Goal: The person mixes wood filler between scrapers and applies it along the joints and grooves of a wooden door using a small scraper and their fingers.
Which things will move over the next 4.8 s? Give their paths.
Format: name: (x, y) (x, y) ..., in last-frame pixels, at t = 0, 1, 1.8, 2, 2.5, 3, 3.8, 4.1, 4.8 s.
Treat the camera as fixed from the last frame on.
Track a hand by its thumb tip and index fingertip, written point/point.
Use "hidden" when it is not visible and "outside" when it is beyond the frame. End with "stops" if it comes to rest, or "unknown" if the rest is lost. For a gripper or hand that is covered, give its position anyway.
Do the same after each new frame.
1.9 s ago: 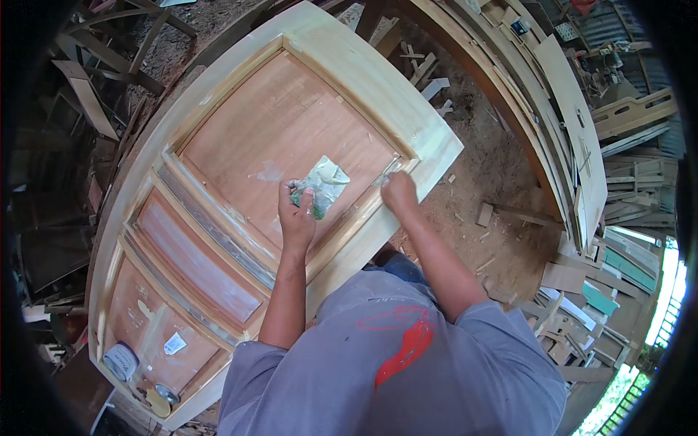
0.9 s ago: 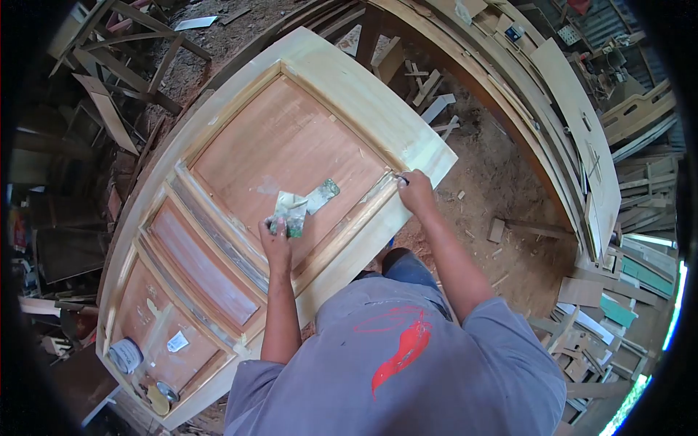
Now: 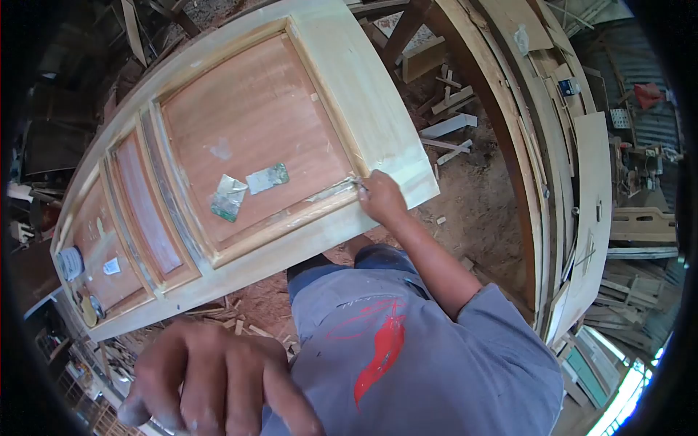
small blue scraper: (361, 186) (341, 195) (298, 216) (284, 224) (318, 210) (347, 176) (305, 210) (350, 185) (351, 184)
left hand: (132, 434)/outside (98, 409)/(114, 404) (62, 317)/(77, 311) (64, 320)/(80, 313) (111, 257)/(131, 250) (203, 237)/(195, 231) (209, 224)/(203, 219) (205, 230)/(200, 225) (222, 238)/(218, 234)
right hand: (363, 189)/(366, 189) (344, 195)/(345, 185) (298, 214)/(305, 213) (283, 222)/(290, 219) (317, 213)/(323, 212) (342, 190)/(345, 188) (302, 212)/(308, 212) (350, 187)/(355, 192) (348, 185)/(350, 176)

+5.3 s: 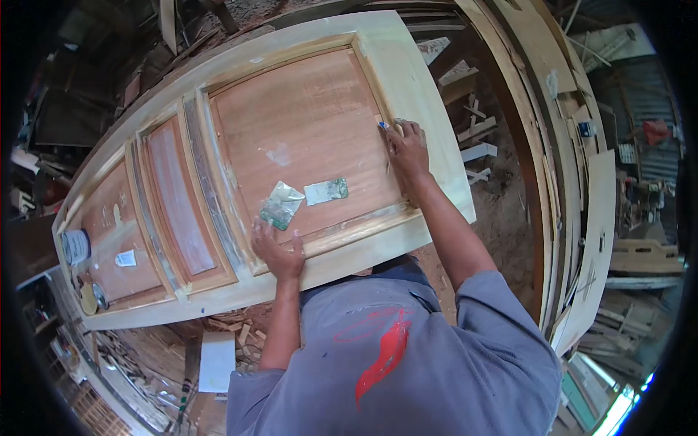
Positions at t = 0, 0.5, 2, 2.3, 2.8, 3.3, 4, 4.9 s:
small blue scraper: (383, 126) (391, 147) (388, 132) (392, 133) (402, 134) (388, 106) (383, 107) (372, 110)
right hand: (391, 140)/(387, 127) (397, 160)/(393, 150) (383, 133)/(385, 130) (386, 138)/(388, 133) (400, 142)/(403, 139) (395, 103)/(382, 105) (388, 98)/(383, 108) (373, 105)/(375, 108)

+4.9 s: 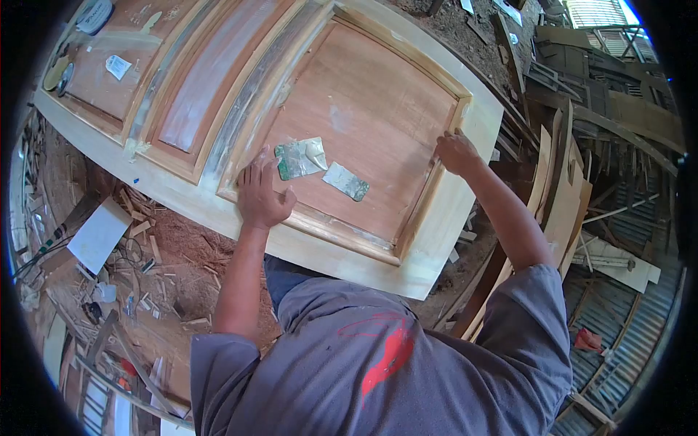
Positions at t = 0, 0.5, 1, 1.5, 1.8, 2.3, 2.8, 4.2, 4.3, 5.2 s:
wide metal scraper with filler: (300, 158) (300, 158) (300, 158) (300, 158) (300, 158) (300, 157) (272, 159) (153, 110) (133, 111) (76, 128)
small blue scraper: (437, 159) (441, 158) (447, 155) (439, 155) (439, 167) (370, 192) (344, 171) (178, 215) (190, 223) (97, 135)
left hand: (287, 188)/(277, 159) (288, 189)/(277, 158) (289, 190)/(278, 160) (289, 189)/(278, 161) (293, 190)/(279, 158) (290, 176)/(279, 151) (258, 169)/(248, 162) (102, 142)/(103, 130) (77, 154)/(79, 135) (35, 160)/(36, 148)
right hand: (443, 157)/(440, 159) (451, 155)/(445, 158) (453, 153)/(448, 155) (448, 152)/(450, 154) (440, 171)/(434, 167) (368, 195)/(364, 189) (340, 175)/(339, 166) (211, 232)/(191, 228) (226, 228)/(203, 225) (129, 136)/(99, 134)

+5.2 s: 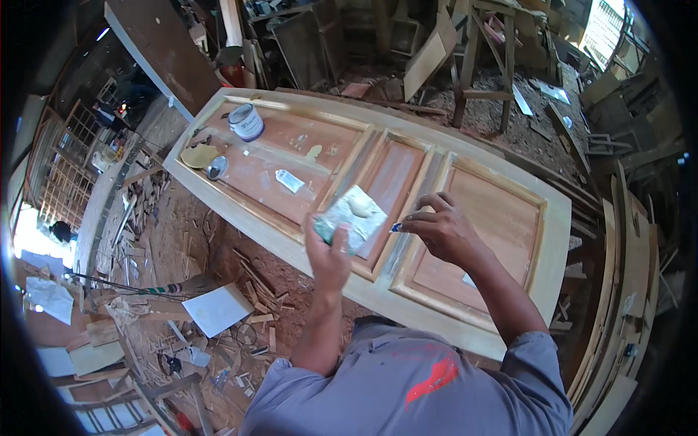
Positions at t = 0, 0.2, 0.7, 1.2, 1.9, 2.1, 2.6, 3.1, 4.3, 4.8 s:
wide metal scraper with filler: (351, 219) (312, 226) (315, 252) (315, 255) (315, 252) (311, 252) (316, 247) (314, 248) (310, 276) (298, 259)
small blue scraper: (398, 228) (440, 236) (444, 229) (444, 214) (437, 239) (435, 250) (435, 245) (424, 272) (428, 277) (433, 267)
left hand: (343, 223)/(331, 216) (304, 231)/(296, 226) (306, 256)/(301, 252) (305, 260)/(300, 256) (306, 256)/(301, 252) (302, 256)/(297, 253) (308, 252)/(303, 247) (305, 251)/(301, 247) (306, 281)/(297, 277) (292, 264)/(284, 255)
right hand: (420, 233)/(405, 228) (439, 240)/(436, 231) (445, 231)/(446, 228) (445, 223)/(440, 214) (431, 227)/(438, 206) (428, 236)/(437, 217) (428, 232)/(437, 216) (420, 259)/(427, 246) (414, 272)/(412, 263) (413, 270)/(417, 242)

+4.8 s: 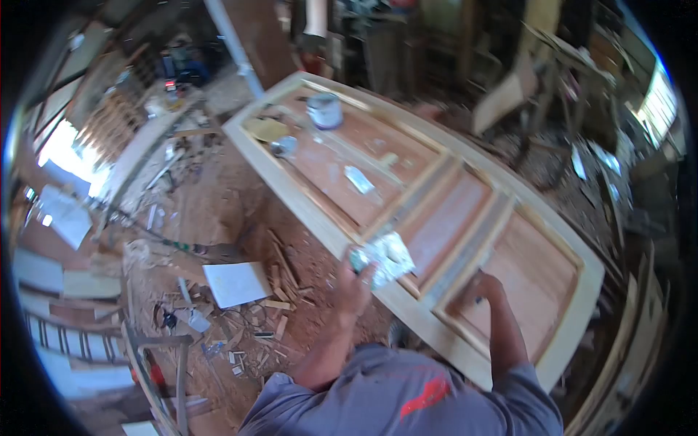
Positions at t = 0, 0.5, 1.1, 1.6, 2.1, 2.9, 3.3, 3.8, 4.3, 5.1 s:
wide metal scraper with filler: (383, 258) (387, 256) (405, 244) (409, 234) (415, 255) (434, 353) (441, 333) (401, 302) (369, 289) (337, 230)
small blue scraper: (478, 300) (481, 289) (486, 284) (475, 310) (498, 247) (511, 339) (489, 327) (422, 321) (406, 321) (439, 229)
left hand: (374, 262)/(367, 252) (376, 258)/(373, 251) (397, 243)/(392, 237) (404, 235)/(400, 229) (402, 256)/(404, 247) (423, 366)/(419, 356) (434, 354)/(419, 342) (394, 318)/(382, 305) (363, 299)/(356, 292) (326, 232)/(324, 226)
right hand: (461, 298)/(469, 272) (476, 279)/(484, 263) (480, 275)/(492, 253) (466, 300)/(476, 284) (494, 254)/(496, 238) (512, 347)/(512, 333) (492, 345)/(496, 337) (438, 340)/(433, 332) (416, 332)/(414, 321) (439, 229)/(441, 224)

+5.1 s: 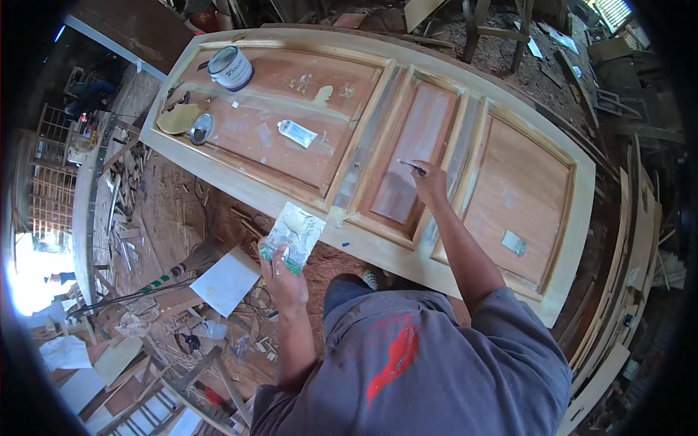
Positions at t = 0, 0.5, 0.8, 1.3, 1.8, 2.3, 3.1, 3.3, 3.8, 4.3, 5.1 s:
wide metal scraper with filler: (292, 235) (285, 169) (271, 135) (256, 127) (250, 127) (255, 128) (257, 130) (255, 132) (271, 133) (342, 163) (428, 217)
small blue scraper: (412, 167) (388, 143) (384, 156) (390, 138) (389, 150) (381, 178) (388, 181) (386, 197) (389, 198) (477, 214) (481, 231)
left hand: (281, 247)/(276, 237) (272, 173)/(271, 167) (257, 137)/(258, 131) (246, 127)/(248, 121) (239, 128)/(241, 122) (242, 128)/(246, 123) (245, 130)/(247, 123) (244, 131)/(247, 125) (259, 133)/(262, 123) (329, 164)/(330, 152) (417, 222)/(412, 209)
right hand: (413, 168)/(413, 161) (395, 156)/(390, 144) (382, 171)/(385, 164) (384, 145)/(387, 146) (384, 154)/(389, 147) (378, 173)/(385, 154) (384, 158)/(392, 143) (381, 182)/(387, 156) (388, 192)/(392, 166) (475, 198)/(487, 173) (475, 218)/(479, 190)

